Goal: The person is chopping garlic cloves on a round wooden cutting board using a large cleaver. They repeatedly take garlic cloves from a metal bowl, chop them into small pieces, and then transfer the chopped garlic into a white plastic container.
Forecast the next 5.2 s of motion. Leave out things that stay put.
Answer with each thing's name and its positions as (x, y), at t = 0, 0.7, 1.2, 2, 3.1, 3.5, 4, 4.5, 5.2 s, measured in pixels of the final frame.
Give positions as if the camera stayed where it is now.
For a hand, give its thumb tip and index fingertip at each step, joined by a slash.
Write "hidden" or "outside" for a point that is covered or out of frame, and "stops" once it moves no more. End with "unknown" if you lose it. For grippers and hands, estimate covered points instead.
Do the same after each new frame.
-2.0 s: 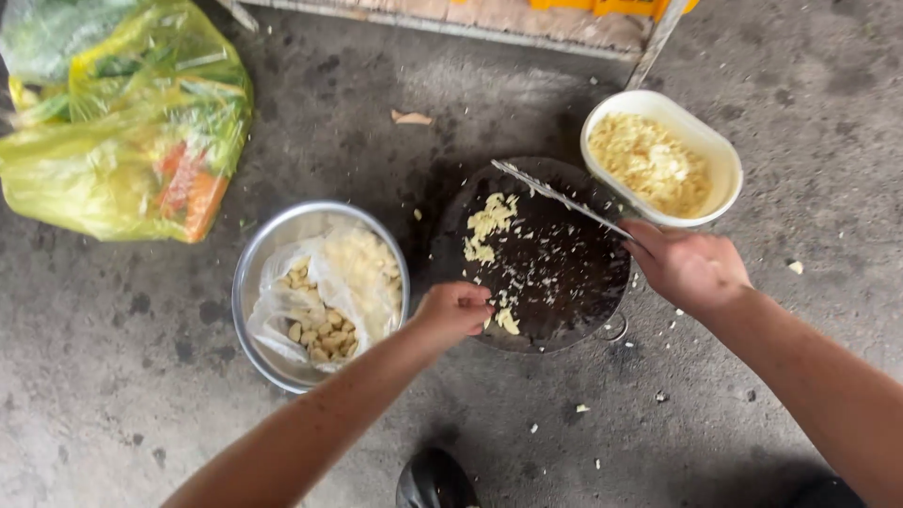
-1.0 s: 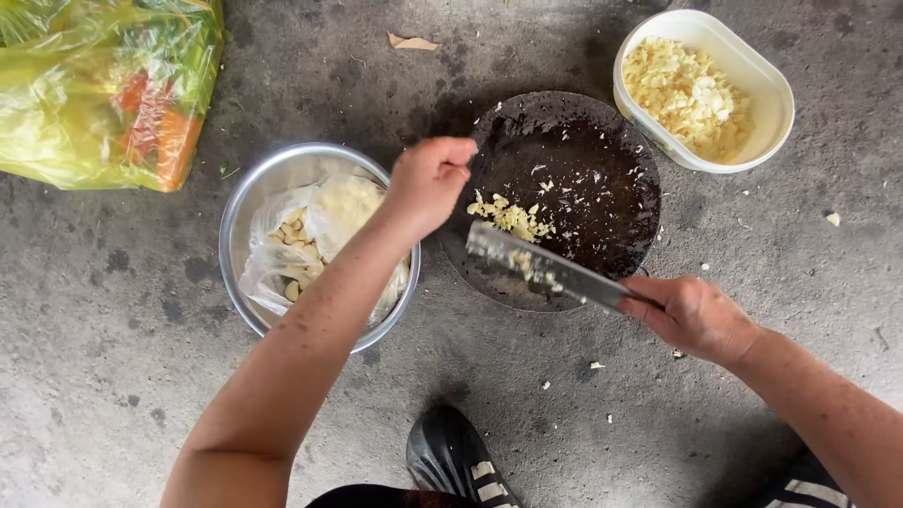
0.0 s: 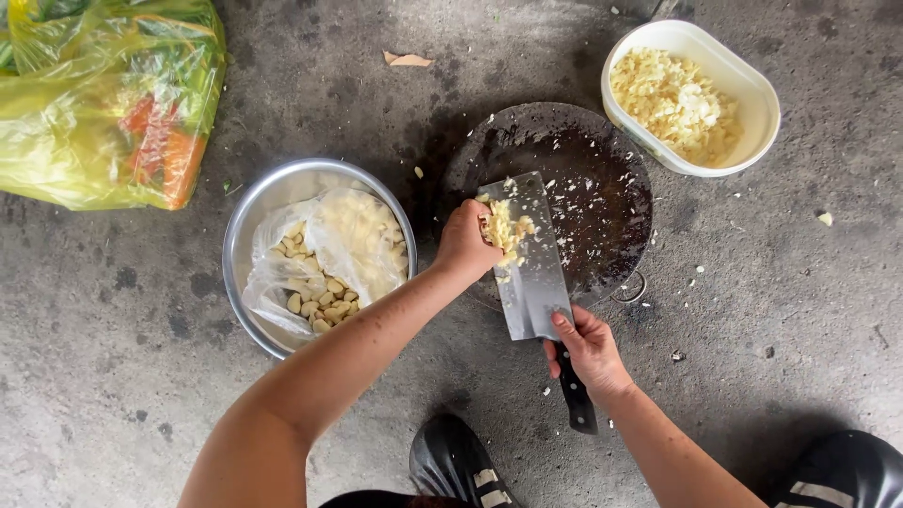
steel cleaver with black handle: (536, 282) (800, 138) (835, 132) (726, 200) (653, 216) (632, 220) (624, 219) (621, 224) (670, 198)
small pile of crushed garlic: (506, 231) (718, 95) hidden hidden hidden hidden hidden hidden hidden
left hand: (498, 250)/(489, 219) (689, 138)/(683, 66) (676, 154)/(743, 92) (532, 163)/(544, 165) (589, 128)/(597, 147) (321, 256)/(308, 262) (359, 299)/(355, 300) (367, 307)/(358, 296) (367, 275)/(363, 262)
right hand: (557, 315)/(551, 332) (831, 186)/(834, 211) (850, 190)/(852, 221) (745, 259)/(739, 278) unknown

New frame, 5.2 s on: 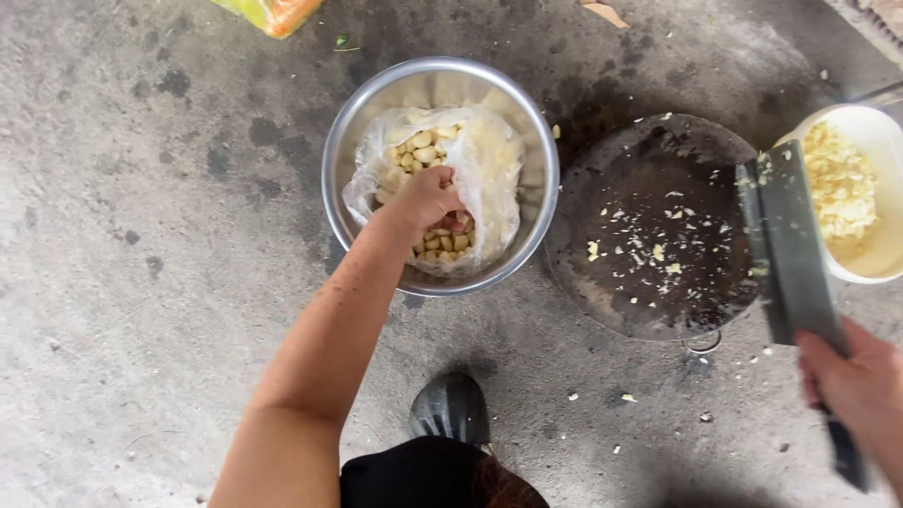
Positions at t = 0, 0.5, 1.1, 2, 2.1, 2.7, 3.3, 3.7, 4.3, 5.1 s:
steel cleaver with black handle: (796, 275) (799, 263) (781, 302) (800, 278) (763, 301) (763, 294) (754, 312) (787, 274) (758, 271) (745, 312)
handful of peeled garlic cloves: (451, 216) (431, 198) (579, 265) (632, 254) (618, 272) (624, 291) (691, 254) (723, 242) (644, 295) (683, 265)
left hand: (473, 208)/(473, 193) (441, 173)/(442, 172) (608, 248)/(585, 248) (628, 246)/(624, 245) (610, 259)/(609, 262) (618, 282)/(620, 279) (692, 244)/(686, 245) (730, 251)/(726, 244) (666, 289)/(657, 289) (694, 270)/(691, 248)
right hand: (802, 337)/(806, 348) (816, 347)/(828, 276) (814, 356)/(786, 309) (814, 366)/(828, 323) (784, 370)/(791, 331) (803, 363)/(783, 322) (810, 362)/(762, 340) (825, 354)/(811, 306) (779, 348)/(779, 304) (795, 363)/(752, 341)

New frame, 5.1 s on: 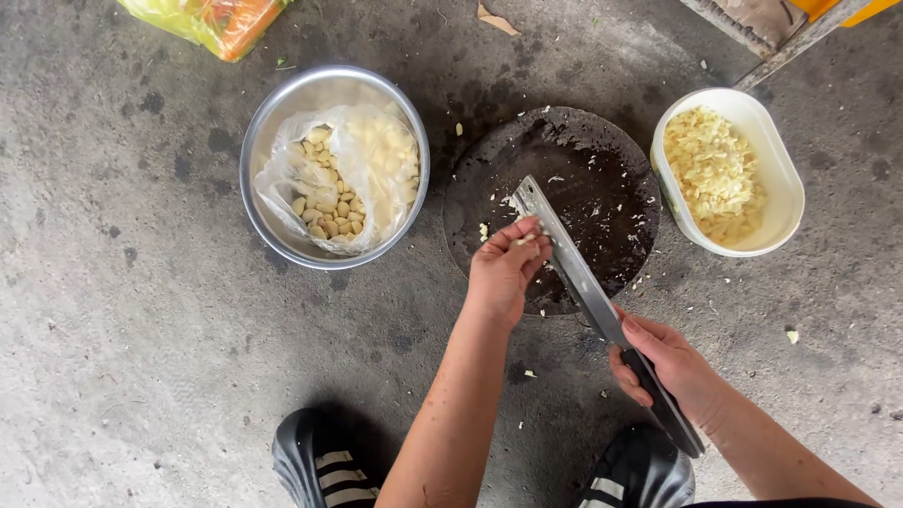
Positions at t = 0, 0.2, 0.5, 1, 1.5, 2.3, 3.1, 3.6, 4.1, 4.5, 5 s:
steel cleaver with black handle: (584, 282) (597, 279) (638, 260) (641, 234) (625, 260) (626, 261) (616, 259) (577, 274) (578, 264) (601, 266) (599, 275)
handful of peeled garlic cloves: (526, 240) (502, 240) (580, 236) (550, 247) (523, 265) (579, 231) hidden hidden hidden hidden hidden
left hand: (535, 244)/(534, 225) (529, 245)/(523, 223) (583, 242)/(577, 216) (554, 254)/(550, 236) (525, 270)/(522, 258) (574, 233)/(579, 225) (520, 267)/(515, 252) (528, 282)/(526, 278) (519, 243)/(517, 230) (317, 196)/(318, 174) (370, 185)/(369, 168)
right hand: (622, 327)/(593, 310) (642, 332)/(612, 305) (674, 312)/(645, 282) (655, 322)/(663, 277) (634, 332)/(631, 293) (657, 318)/(639, 280) (629, 331)/(629, 290) (609, 326)/(593, 296) (617, 318)/(611, 351) (640, 323)/(620, 294) (632, 325)/(612, 297)

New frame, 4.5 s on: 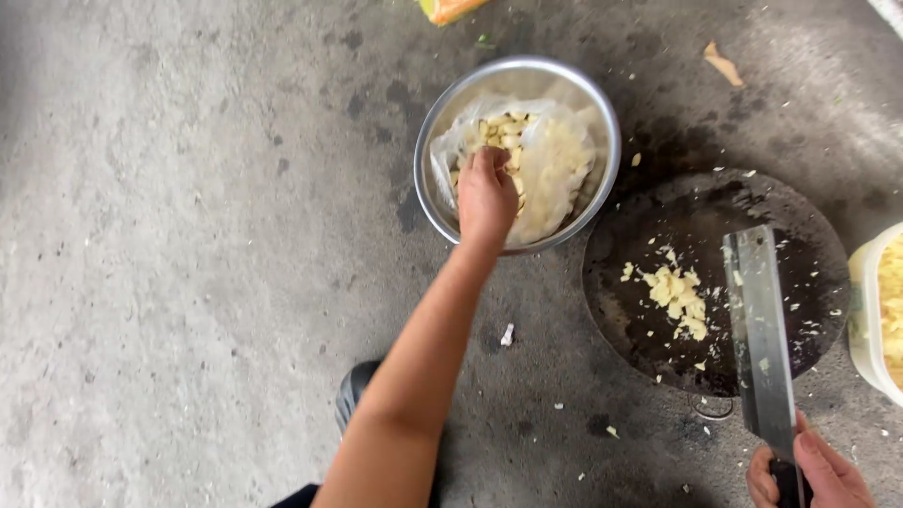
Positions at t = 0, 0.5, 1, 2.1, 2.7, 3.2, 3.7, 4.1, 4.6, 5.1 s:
steel cleaver with black handle: (763, 360) (761, 368) (774, 379) (815, 360) (806, 355) (792, 363) (752, 372) (803, 370) (843, 351) (812, 340)
handful of peeled garlic cloves: hidden hidden (517, 178) hidden (660, 333) (659, 344) (715, 331) (716, 299) (742, 332) (668, 348)
left hand: (497, 177)/(506, 157) (534, 184)/(537, 167) (533, 149)/(526, 151) (756, 333)/(746, 302) (686, 339)/(673, 339) (659, 317)/(678, 311) (725, 304)/(733, 297) (726, 313)/(725, 290) (755, 337)/(739, 293) (673, 321)/(680, 334)
right hand: (795, 439)/(774, 398) (787, 438)/(766, 397) (794, 448)/(780, 401) (812, 455)/(828, 410) (774, 444)/(794, 402) (778, 453)/(796, 408) (772, 433)/(751, 382) (831, 452)/(792, 405) (817, 451)/(846, 405) (778, 431)/(796, 390)

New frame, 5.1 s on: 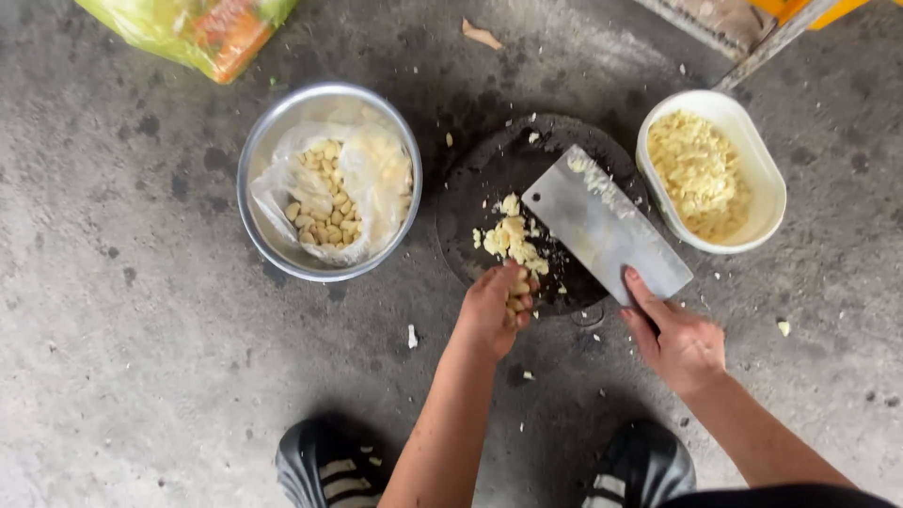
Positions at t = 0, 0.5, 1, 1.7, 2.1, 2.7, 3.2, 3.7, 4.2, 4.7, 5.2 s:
steel cleaver with black handle: (618, 240) (611, 252) (587, 286) (625, 246) (620, 260) (616, 268) (570, 290) (633, 253) (623, 260) (619, 274) (613, 267)
handful of peeled garlic cloves: (516, 296) (516, 290) (528, 249) (527, 259) (524, 307) (494, 285) (512, 248) (588, 239) (508, 294) (515, 305) (557, 252)
left hand: (510, 272)/(522, 281) (508, 277)/(520, 272) (531, 245)/(528, 240) (539, 252)/(538, 249) (520, 274)/(532, 270) (499, 272)/(499, 268) (526, 240)/(520, 237) (584, 247)/(583, 227) (524, 278)/(528, 274) (504, 281)/(515, 270) (569, 254)/(558, 243)
right hand: (627, 322)/(623, 284) (628, 329)/(624, 287) (622, 325)/(596, 301) (636, 320)/(640, 279) (630, 323)/(628, 285) (634, 311)/(624, 284) (608, 333)/(581, 311) (662, 321)/(655, 273) (636, 332)/(635, 292) (640, 324)/(627, 295) (644, 320)/(629, 283)

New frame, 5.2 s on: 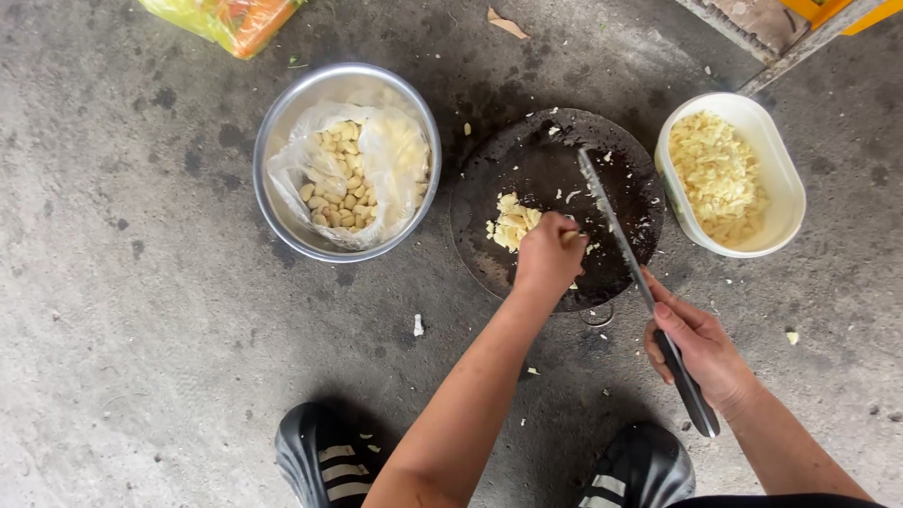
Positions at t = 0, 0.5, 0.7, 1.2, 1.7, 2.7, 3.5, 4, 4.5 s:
steel cleaver with black handle: (628, 254) (640, 236) (641, 210) (617, 248) (620, 250) (656, 246) (644, 229) (634, 259) (611, 265)
handful of peeled garlic cloves: (570, 237) (574, 218) (537, 271) (525, 298) (517, 276) (607, 221) hidden hidden hidden
left hand: (583, 239)/(572, 228) (575, 243)/(569, 198) (545, 276)/(539, 246) (519, 276)/(523, 272) (513, 264)/(524, 261) (613, 231)/(609, 214) (534, 273)/(533, 243) (518, 279)/(519, 251) (517, 258)/(516, 241)
right hand: (656, 309)/(642, 271) (647, 312)/(653, 264) (642, 302)/(650, 259) (628, 311)/(624, 275) (647, 314)/(643, 276) (690, 301)/(659, 270) (648, 311)/(655, 271) (640, 321)/(643, 282) (645, 310)/(619, 289)

